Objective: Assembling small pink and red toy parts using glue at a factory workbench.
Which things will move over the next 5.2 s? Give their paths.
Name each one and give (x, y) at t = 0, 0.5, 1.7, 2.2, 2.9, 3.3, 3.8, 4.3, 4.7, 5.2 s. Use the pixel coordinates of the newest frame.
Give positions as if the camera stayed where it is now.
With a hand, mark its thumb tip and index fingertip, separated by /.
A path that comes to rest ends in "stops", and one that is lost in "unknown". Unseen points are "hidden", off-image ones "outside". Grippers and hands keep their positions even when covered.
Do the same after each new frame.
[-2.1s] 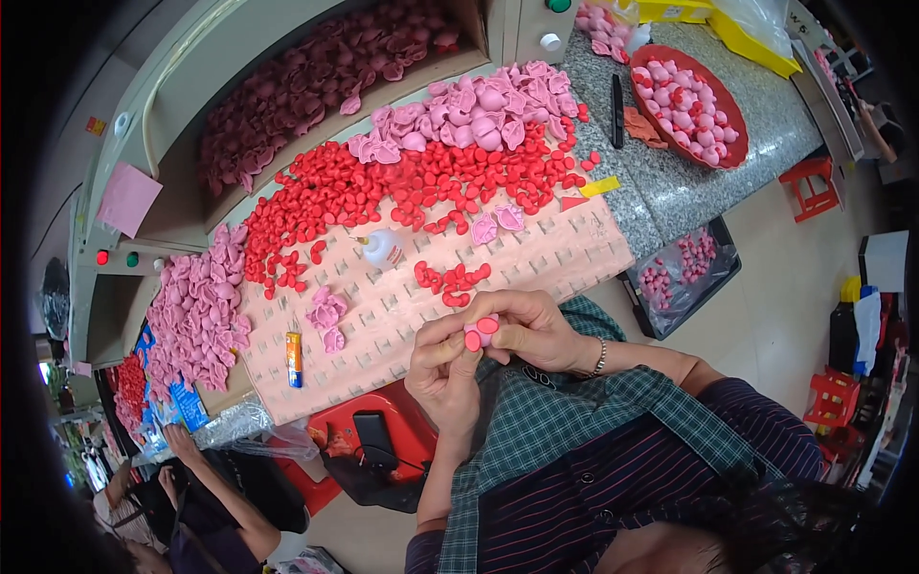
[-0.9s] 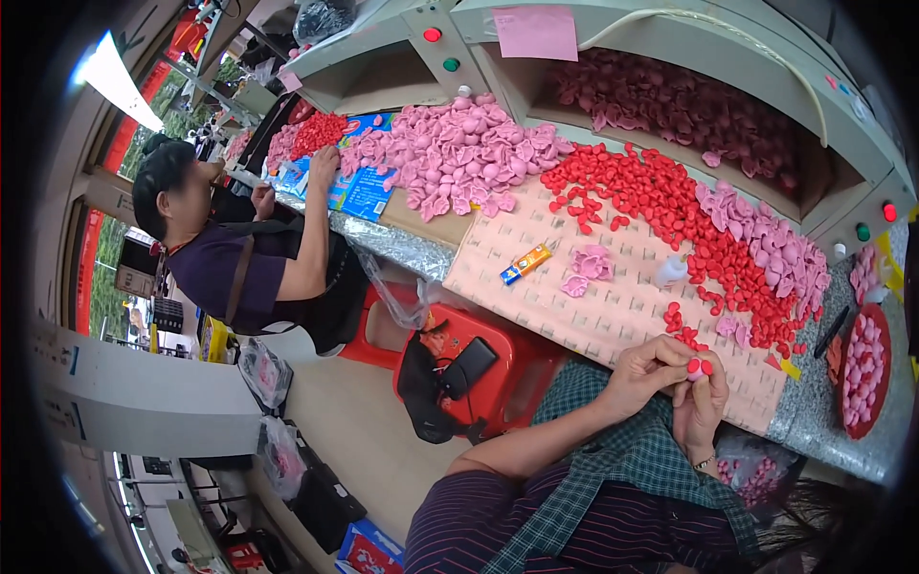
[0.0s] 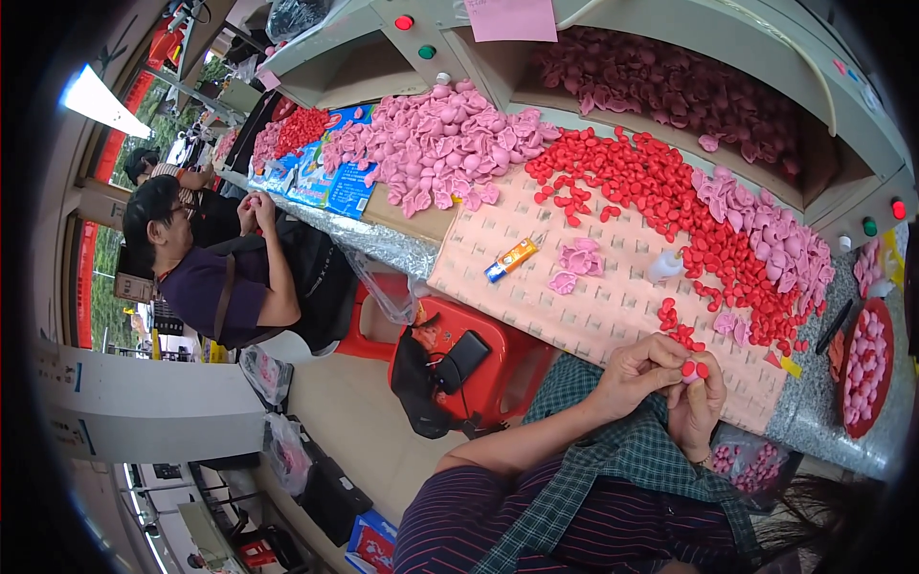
small pink toy body with red feet: (694, 372) (680, 368) (676, 368) (669, 370) (682, 360) (684, 358) (673, 360) stops
left hand: (675, 374)/(677, 370) (663, 371)/(663, 369) (664, 369)/(665, 358) (660, 372)/(661, 358) (664, 369)/(671, 350) (667, 371)/(671, 359) (658, 365)/(663, 346) (668, 365)/(673, 345) (656, 363)/(665, 340) (662, 370)/(672, 350)
right hand: (700, 381)/(689, 357) (682, 368)/(674, 352) (679, 377)/(674, 355) (670, 379)/(669, 357) (694, 369)/(680, 347) (699, 366)/(684, 338) (688, 360)/(674, 340) (694, 361)/(678, 344) (677, 375)/(689, 343) (678, 375)/(686, 347)

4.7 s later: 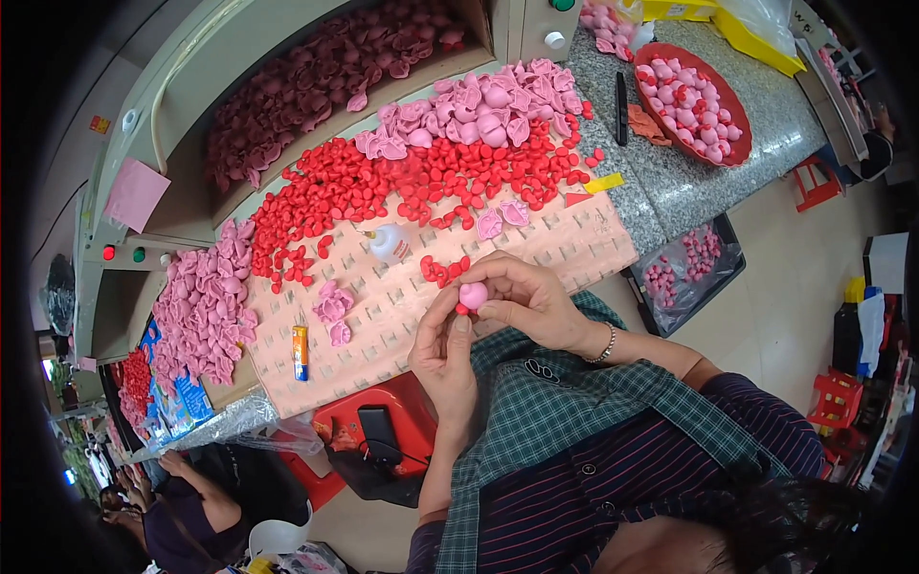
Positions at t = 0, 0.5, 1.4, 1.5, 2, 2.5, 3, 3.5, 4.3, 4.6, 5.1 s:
right hand: (485, 311)/(467, 277) (487, 310)/(468, 283) (489, 317)/(473, 286) (486, 316)/(472, 288) (487, 320)/(475, 301) (492, 298)/(483, 291) (487, 306)/(475, 290) (482, 304)/(474, 294) (478, 300)/(471, 293) (482, 297)/(473, 287) (481, 293)/(470, 284)

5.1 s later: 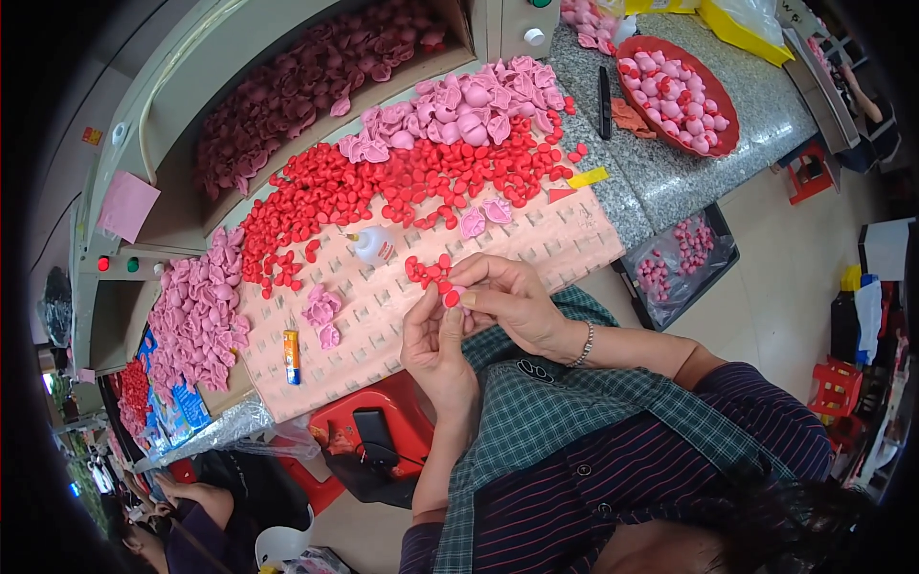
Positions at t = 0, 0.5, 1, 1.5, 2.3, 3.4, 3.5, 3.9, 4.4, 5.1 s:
small pink toy body with red feet: (452, 296) (470, 291) (472, 284) (470, 288) (455, 300) (465, 322) (466, 322) (466, 320) (463, 301) (469, 303)
left hand: (455, 308)/(433, 284) (475, 306)/(453, 283) (477, 300)/(456, 277) (476, 303)/(453, 280) (460, 315)/(439, 292) (468, 332)/(451, 327) (469, 333)/(450, 327) (471, 329)/(453, 325) (474, 314)/(444, 304) (475, 319)/(449, 302)
right hand: (467, 297)/(456, 288) (485, 291)/(475, 280) (490, 284)/(478, 268) (486, 288)/(476, 276) (471, 305)/(460, 292) (481, 327)/(463, 311) (482, 327)/(462, 309) (482, 323)/(463, 307) (479, 304)/(454, 285) (486, 298)/(461, 287)

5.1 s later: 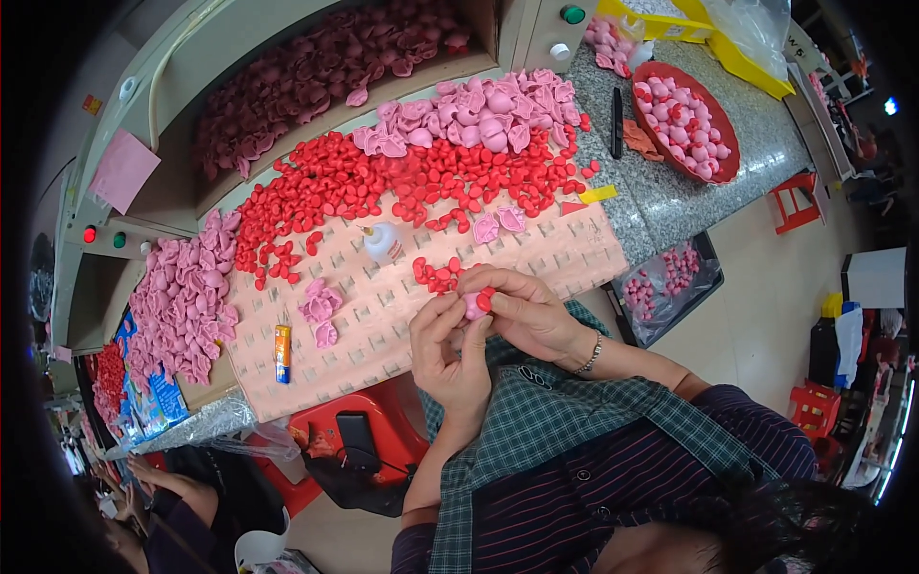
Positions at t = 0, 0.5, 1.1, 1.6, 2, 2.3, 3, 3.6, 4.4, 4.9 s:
small pink toy body with red feet: (478, 303) (481, 305) (479, 306) (486, 310) (481, 319) (481, 321) (483, 325) (481, 327) (485, 324) (504, 314)
left hand: (481, 320)/(459, 301) (481, 319)/(464, 311) (472, 320)/(461, 315) (482, 320)/(466, 311) (479, 329)/(458, 283) (473, 328)/(460, 283) (473, 330)/(467, 288) (475, 333)/(470, 295) (478, 331)/(476, 294) (489, 327)/(488, 289)
right hand: (497, 299)/(472, 287) (491, 310)/(471, 292) (483, 312)/(466, 297) (496, 316)/(466, 299) (491, 333)/(468, 315) (488, 337)/(467, 315) (488, 341)/(471, 321) (488, 345)/(470, 325) (487, 345)/(475, 321) (505, 329)/(500, 309)

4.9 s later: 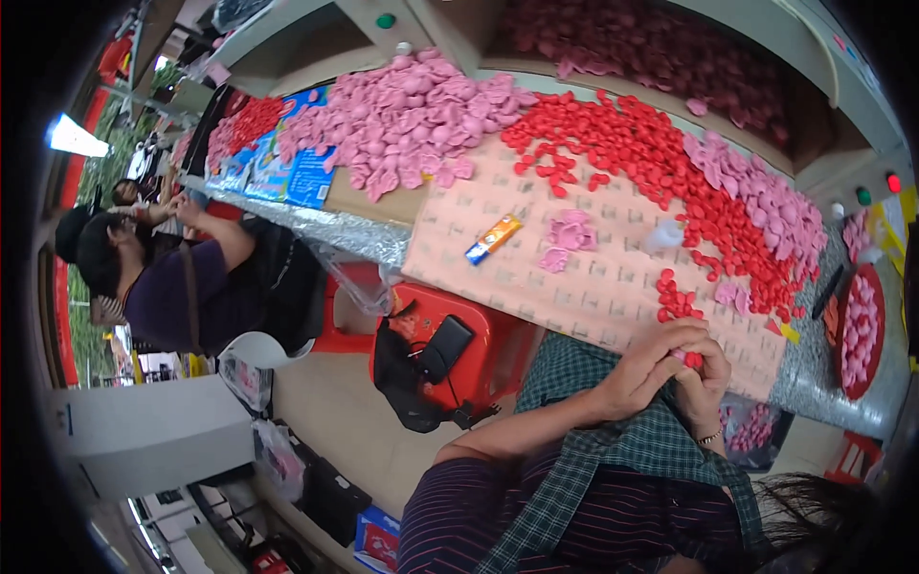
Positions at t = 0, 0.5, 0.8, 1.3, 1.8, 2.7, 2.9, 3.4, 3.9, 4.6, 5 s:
left hand: (677, 359)/(699, 333) (676, 353)/(695, 326) (672, 354)/(693, 330) (674, 359)/(690, 330) (676, 363)/(692, 331) (678, 352)/(687, 308) (665, 344)/(675, 306) (659, 340)/(667, 309) (671, 347)/(681, 320) (657, 342)/(667, 316) (664, 349)/(674, 317)
right hand: (677, 369)/(684, 352) (681, 361)/(685, 340) (669, 362)/(674, 343) (670, 373)/(672, 350) (673, 376)/(673, 352) (675, 364)/(693, 332) (679, 360)/(701, 325) (686, 360)/(703, 328) (687, 359)/(704, 329) (676, 364)/(694, 333) (679, 361)/(695, 335)

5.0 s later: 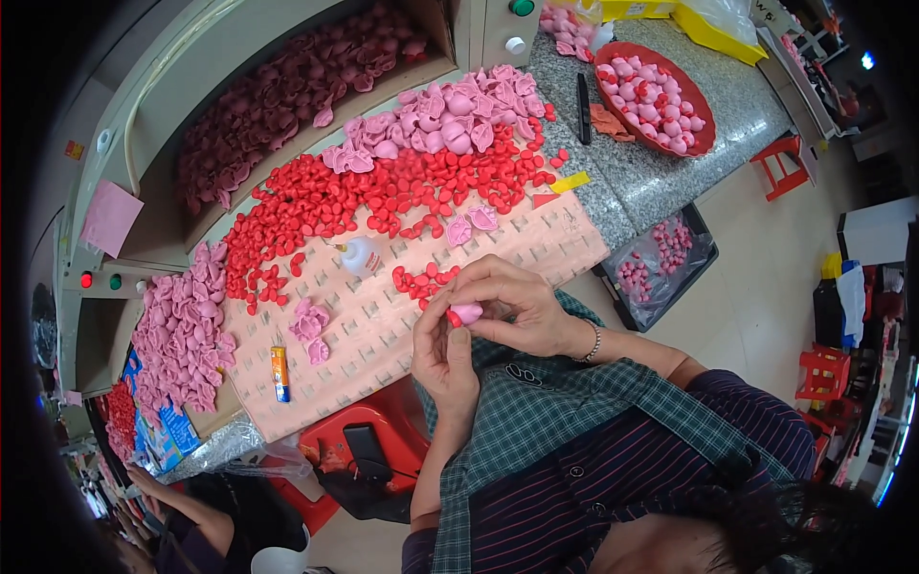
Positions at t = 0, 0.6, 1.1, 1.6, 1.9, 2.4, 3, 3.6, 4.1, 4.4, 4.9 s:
small pink toy body with red feet: (464, 314) (464, 312) (462, 314) (457, 314) (463, 308) (466, 308) (466, 307) (465, 307) (466, 307) (461, 306) (478, 295)
left hand: (457, 328)/(442, 297) (456, 324)/(447, 292) (466, 321)/(450, 290) (464, 316)/(449, 287) (487, 324)/(450, 282) stops
right hand: (471, 329)/(455, 302) (472, 325)/(458, 300) (473, 319)/(462, 303) (474, 317)/(461, 303) (470, 316)/(463, 296) (471, 317)/(464, 295) (471, 319)/(466, 295) (470, 318)/(465, 296) (471, 320)/(466, 296) (468, 316)/(463, 294) (486, 307)/(474, 283)

